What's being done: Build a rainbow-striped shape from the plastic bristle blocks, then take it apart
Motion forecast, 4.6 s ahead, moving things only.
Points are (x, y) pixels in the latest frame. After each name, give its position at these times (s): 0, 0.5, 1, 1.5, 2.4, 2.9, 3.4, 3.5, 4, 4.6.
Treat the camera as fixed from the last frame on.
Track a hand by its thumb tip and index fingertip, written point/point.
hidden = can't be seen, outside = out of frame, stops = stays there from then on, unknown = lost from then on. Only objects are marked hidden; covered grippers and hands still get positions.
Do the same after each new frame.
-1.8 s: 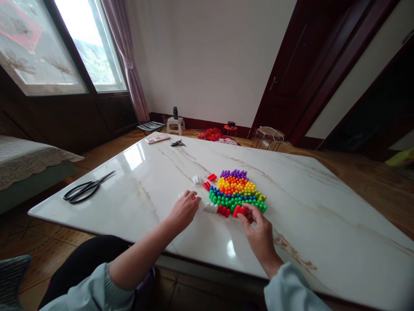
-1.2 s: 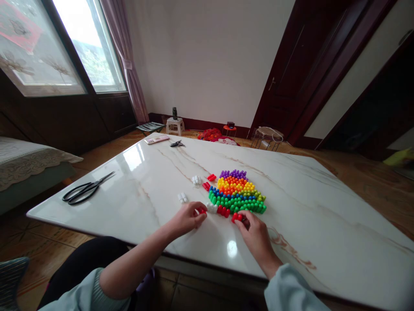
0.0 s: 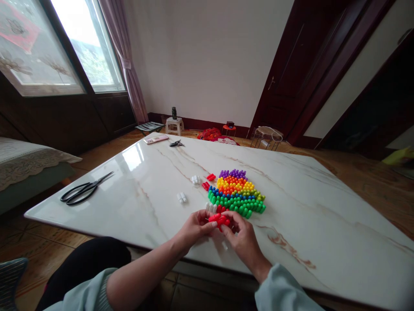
red plastic block: (224, 221) (226, 222) (229, 227) (256, 219) (247, 218) (245, 215) (242, 216) stops
red plastic block: (215, 219) (217, 219) (220, 224) (246, 216) (236, 216) (236, 215) (232, 214) stops
white plastic block: (182, 198) (182, 198) (182, 198) (182, 198) (182, 198) (182, 198) (185, 197) (186, 197) (199, 199) (208, 204)
left hand: (219, 223)/(216, 221) (220, 222)/(221, 220) (220, 228)/(223, 230) (211, 215)/(213, 220) (211, 217)/(212, 222) (211, 217)/(213, 222) (185, 202)/(188, 196) (188, 199)/(190, 196) (200, 202)/(204, 197) (196, 196)/(203, 184)
right hand: (222, 224)/(221, 216) (223, 224)/(221, 219) (224, 228)/(221, 225) (248, 218)/(248, 215) (240, 218)/(241, 212) (243, 215)/(240, 210) (241, 216)/(238, 212) (240, 217)/(236, 213) (237, 218)/(232, 215) (238, 215)/(233, 212)

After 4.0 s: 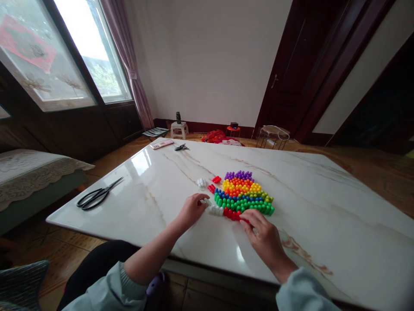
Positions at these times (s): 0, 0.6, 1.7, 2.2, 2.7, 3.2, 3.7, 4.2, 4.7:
white plastic block: (205, 202) (214, 207) stops
white plastic block: (202, 182) (202, 182) hidden hidden (190, 209) (181, 200) (182, 203) (184, 204) (189, 204)
red plastic block: (212, 188) (212, 188) hidden hidden (189, 199) (178, 194) (182, 197) (183, 196) (189, 196)
red plastic block: (217, 180) (217, 180) (194, 199) (217, 211) (240, 203) (269, 205) (261, 217) (263, 212) (227, 217)
left hand: (206, 205)/(210, 200) (203, 199)/(209, 186) (195, 201)/(192, 201) (215, 215)/(211, 214) (191, 191)/(194, 193) (175, 191)/(182, 188) (179, 191)/(186, 189) (182, 191)/(188, 189) (193, 197)/(194, 189)
right hand: (245, 221)/(240, 217) (246, 217)/(240, 214) (270, 198)/(268, 197) (221, 220)/(222, 211) (240, 205)/(241, 202) (269, 206)/(271, 203) (262, 218)/(261, 216) (262, 215)/(263, 211) (229, 220)/(227, 217)

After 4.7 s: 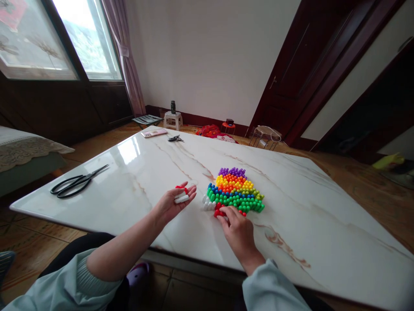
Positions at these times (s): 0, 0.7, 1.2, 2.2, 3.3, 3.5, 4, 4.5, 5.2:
white plastic block: (182, 198) (191, 231) (191, 226) (180, 198) (208, 214) (208, 215) (192, 208) (200, 201) (204, 202)
red plastic block: (182, 189) (206, 217) (217, 215) (230, 217) hidden hidden hidden hidden hidden
red plastic block: (220, 213) (210, 214) (222, 214) (235, 217) hidden hidden hidden hidden hidden
left hand: (186, 191)/(187, 183) (211, 219)/(210, 228) (209, 212)/(210, 218) (184, 193)/(189, 186) (209, 219)/(212, 212) (211, 221)/(212, 216) (195, 214)/(200, 209) (201, 212)/(204, 193) (206, 213)/(205, 190)
right hand: (221, 215)/(219, 212) (213, 218)/(210, 206) (222, 217)/(221, 211) (235, 219)/(234, 214) (210, 220)/(209, 214) (212, 221)/(210, 216) (216, 224)/(212, 216) (214, 231)/(209, 230) (260, 208)/(271, 202)

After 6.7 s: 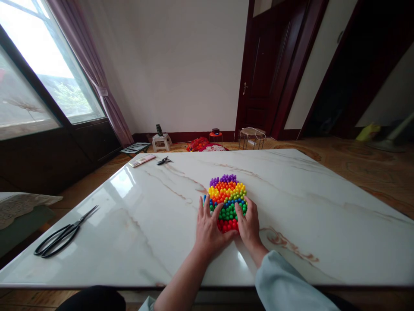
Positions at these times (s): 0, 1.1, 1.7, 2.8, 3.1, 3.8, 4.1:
cluster of multicolored plastic blocks: (226, 202) (198, 198) (191, 198) (172, 201) (168, 202) (161, 207) (163, 208)
left hand: (234, 231)/(223, 205) (181, 217)/(178, 203) (200, 229)/(203, 210) (197, 226)/(194, 200) (196, 225)/(193, 199) (192, 222)/(194, 205) (192, 223)/(195, 209)
right hand: (239, 204)/(244, 196) (177, 202)/(180, 188) (228, 174)/(224, 173) (191, 169)/(192, 168) (203, 174)/(199, 175) (225, 210)/(229, 197) (229, 211)/(232, 198)

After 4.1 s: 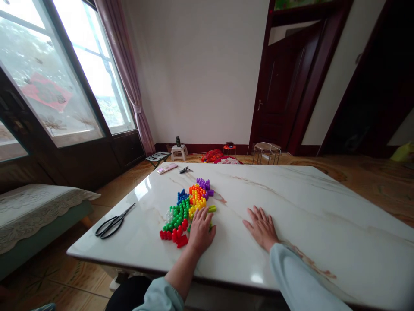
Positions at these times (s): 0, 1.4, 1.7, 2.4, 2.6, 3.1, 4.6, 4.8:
cluster of multicolored plastic blocks: (190, 210) hidden (194, 212) (193, 211) (193, 209) (189, 210) (202, 201) (203, 204)
right hand: (245, 220)/(248, 209) (246, 221)/(248, 210) (246, 222)/(248, 210) (247, 221)/(249, 210) (247, 221)/(248, 210) (242, 224)/(247, 212) (230, 203)/(231, 198) (225, 206)/(225, 201)

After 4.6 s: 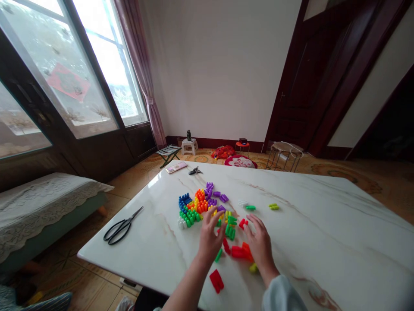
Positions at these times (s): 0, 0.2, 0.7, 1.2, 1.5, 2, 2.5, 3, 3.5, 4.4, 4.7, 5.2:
cluster of multicolored plastic blocks: (213, 220) (214, 222) (210, 222) (212, 222) (219, 219) (226, 226) (226, 224) (226, 220) stops
left hand: (223, 224)/(222, 213) (190, 219)/(180, 210) (209, 243)/(202, 219) (212, 227)/(210, 216) (225, 217)/(226, 208) (228, 290)/(225, 243) (212, 232)/(211, 215) (201, 216)/(198, 203) (204, 217)/(204, 212) (214, 211)/(220, 196) unknown
right hand: (246, 224)/(245, 217) (239, 228)/(238, 221) (214, 227)/(210, 210) (220, 225)/(212, 214) (233, 217)/(228, 204) (241, 261)/(252, 236) (249, 247)/(253, 233) (252, 244)/(256, 234) (249, 243)/(254, 233) stops

